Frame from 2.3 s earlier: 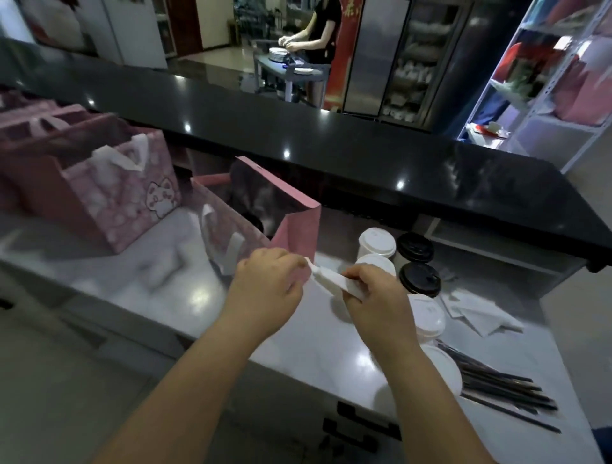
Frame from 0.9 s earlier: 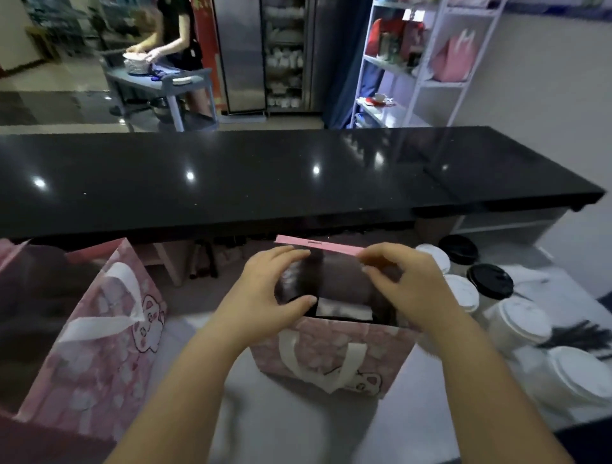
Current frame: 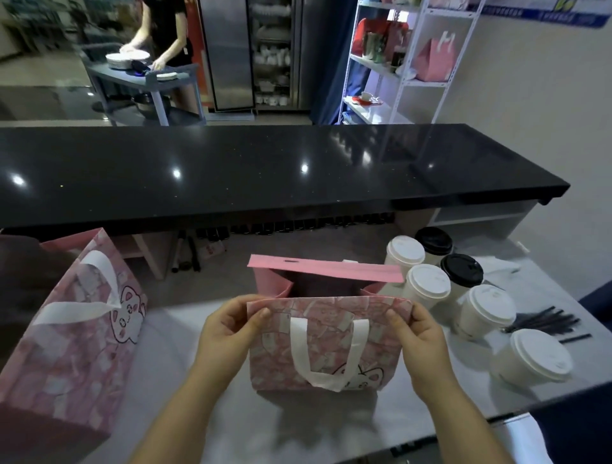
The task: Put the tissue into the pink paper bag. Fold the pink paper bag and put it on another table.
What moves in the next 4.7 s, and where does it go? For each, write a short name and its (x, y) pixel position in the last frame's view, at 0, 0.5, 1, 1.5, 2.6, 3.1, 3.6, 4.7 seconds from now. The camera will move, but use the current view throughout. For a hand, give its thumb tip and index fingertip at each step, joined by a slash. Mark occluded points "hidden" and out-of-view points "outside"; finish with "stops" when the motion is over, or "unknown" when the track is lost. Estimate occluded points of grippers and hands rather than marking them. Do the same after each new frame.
pink cat-print paper bag: (325, 330) (329, 324) (334, 331) (332, 337) (327, 330) (323, 322) (304, 289) hidden
left hand: (266, 312)/(271, 301) (275, 292)/(273, 293) (268, 296)/(271, 280) (318, 296)/(313, 277) (249, 289)/(261, 283) (247, 293)/(245, 278) (248, 339)/(248, 325) unknown
right hand: (389, 312)/(383, 303) (383, 294)/(380, 264) (388, 297)/(394, 273) (348, 298)/(347, 278) (378, 279)/(369, 277) (375, 280)/(381, 260) (350, 323)/(351, 305) unknown

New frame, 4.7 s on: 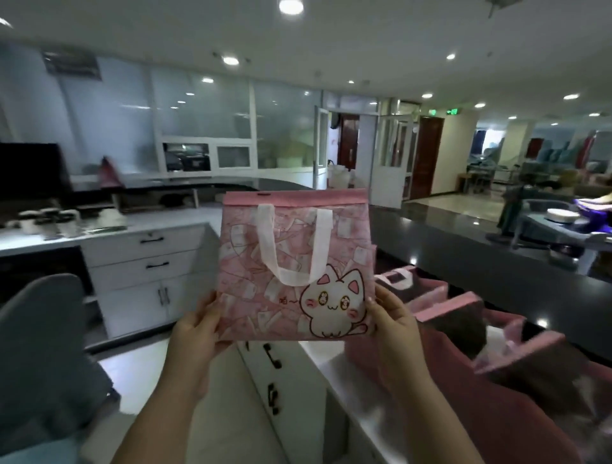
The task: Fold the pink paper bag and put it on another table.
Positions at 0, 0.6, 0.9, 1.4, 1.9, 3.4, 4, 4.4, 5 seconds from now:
pink cat-print paper bag: (295, 268) (149, 249) (159, 221) (157, 206) (147, 184) (139, 167) (146, 169) (143, 169) (137, 170)
left hand: (222, 298)/(223, 290) (97, 292)/(94, 281) (118, 251)/(117, 245) (129, 228)/(127, 223) (124, 200)/(122, 197) (143, 182)/(142, 177) (145, 174)/(139, 171) (139, 180)/(136, 179) (128, 181)/(128, 179)
right hand: (362, 301)/(358, 287) (201, 265)/(199, 254) (197, 229)/(197, 221) (189, 214)/(192, 211) (170, 194)/(173, 188) (142, 171)/(147, 168) (147, 171)/(152, 168) (151, 177)/(151, 176) (148, 179)/(145, 177)

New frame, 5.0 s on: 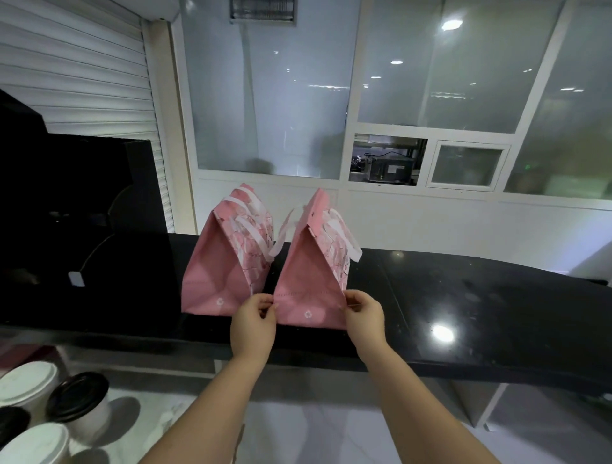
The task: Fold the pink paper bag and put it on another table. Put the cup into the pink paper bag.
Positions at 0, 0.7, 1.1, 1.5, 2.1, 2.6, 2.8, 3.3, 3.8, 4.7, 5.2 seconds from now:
pink cat-print paper bag: (314, 266) (302, 269) (300, 274) (300, 274) hidden hidden hidden hidden hidden hidden hidden
left hand: (274, 306)/(275, 300) (278, 317)/(274, 299) (379, 381)/(388, 355) outside unknown
right hand: (343, 308)/(333, 299) (332, 314)/(336, 307) (406, 387)/(403, 364) outside unknown

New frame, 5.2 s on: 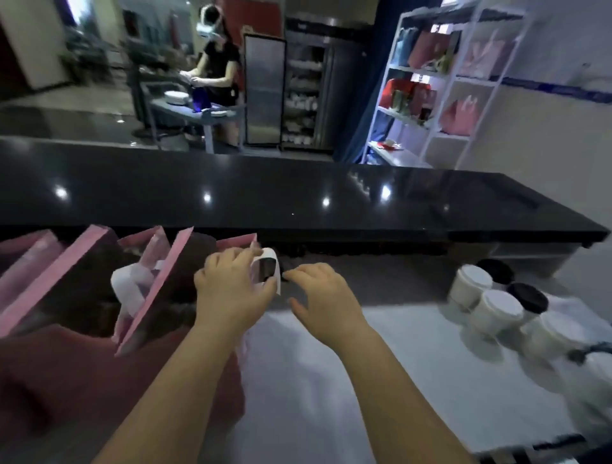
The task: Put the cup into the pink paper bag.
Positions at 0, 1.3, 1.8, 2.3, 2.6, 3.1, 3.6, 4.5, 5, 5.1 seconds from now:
pink cat-print paper bag: (191, 335) (252, 352) (248, 356) (382, 329) (422, 335) (435, 333) stops
left hand: (273, 274)/(258, 247) (231, 391)/(198, 375) (202, 437)/(196, 425) (328, 349)/(333, 344) (377, 360)/(380, 353) (434, 405)/(427, 381) (421, 370)/(404, 354) (581, 379)/(570, 350) (549, 284)/(539, 260) (542, 283)/(531, 261)
right hand: (290, 297)/(285, 271) (308, 302)/(309, 278) (321, 343)/(320, 340) (458, 359)/(457, 355) (492, 361)/(497, 357) (525, 422)/(527, 398) (543, 420)/(531, 396) (596, 382)/(586, 356) (532, 309)/(526, 281) (519, 315)/(513, 284)

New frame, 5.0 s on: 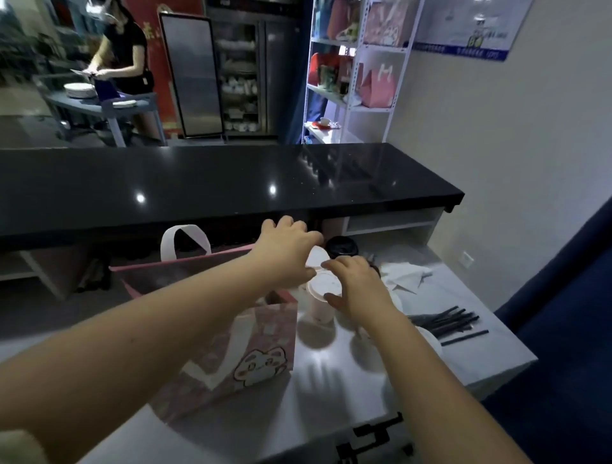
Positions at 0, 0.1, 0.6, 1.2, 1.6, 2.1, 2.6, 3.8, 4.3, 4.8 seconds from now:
pink cat-print paper bag: (220, 340) (220, 340) (220, 340) (220, 340) (223, 337) (207, 337) (190, 346) (209, 340) (200, 347) (200, 347)
paper cup with white lid: (323, 296) (321, 295) (315, 294) (269, 210) (209, 233) (223, 331) (174, 343) hidden (170, 351) (170, 351)
left hand: (321, 263)/(321, 236) (317, 262)/(317, 237) (310, 255)/(312, 231) (215, 243)/(217, 223) (163, 322)/(177, 278) (158, 395)/(159, 264) (135, 399)/(127, 267) (157, 377)/(145, 268) (133, 283)/(140, 256) (252, 235)/(262, 215)
right hand: (324, 292)/(324, 260) (320, 298)/(319, 264) (316, 307)/(308, 272) (260, 227)/(251, 185) (181, 242)/(176, 185) (206, 339)/(200, 293) (152, 365)/(150, 297) (161, 378)/(141, 324) (149, 333)/(145, 290) (286, 246)/(283, 226)

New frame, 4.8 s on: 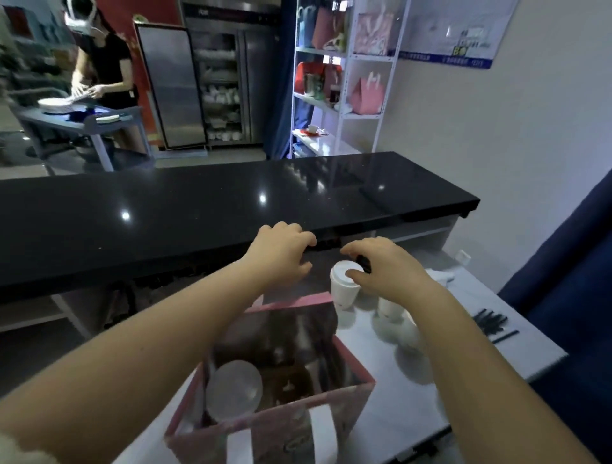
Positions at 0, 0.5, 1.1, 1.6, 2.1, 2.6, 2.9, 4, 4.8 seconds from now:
pink cat-print paper bag: (273, 387) (273, 387) (273, 387) (273, 387) (259, 397) (246, 392) (251, 391) (242, 400) (262, 398)
paper cup with white lid: (345, 284) (344, 280) (345, 268) (332, 258) (286, 334) (302, 388) (297, 366) (272, 377) hidden
left hand: (312, 260)/(316, 239) (326, 268)/(335, 254) (326, 252)/(337, 237) (301, 314)/(291, 304) (269, 421)/(287, 320) (263, 422)/(268, 304) (265, 445)/(269, 308) (259, 437)/(243, 306) (317, 342)/(311, 302)
right hand: (349, 270)/(340, 249) (348, 294)/(334, 262) (344, 285)/(329, 249) (330, 274)/(321, 226) (285, 348)/(286, 279) (306, 393)/(282, 342) (296, 363)/(284, 315) (255, 404)/(260, 340) (339, 350)/(331, 325)

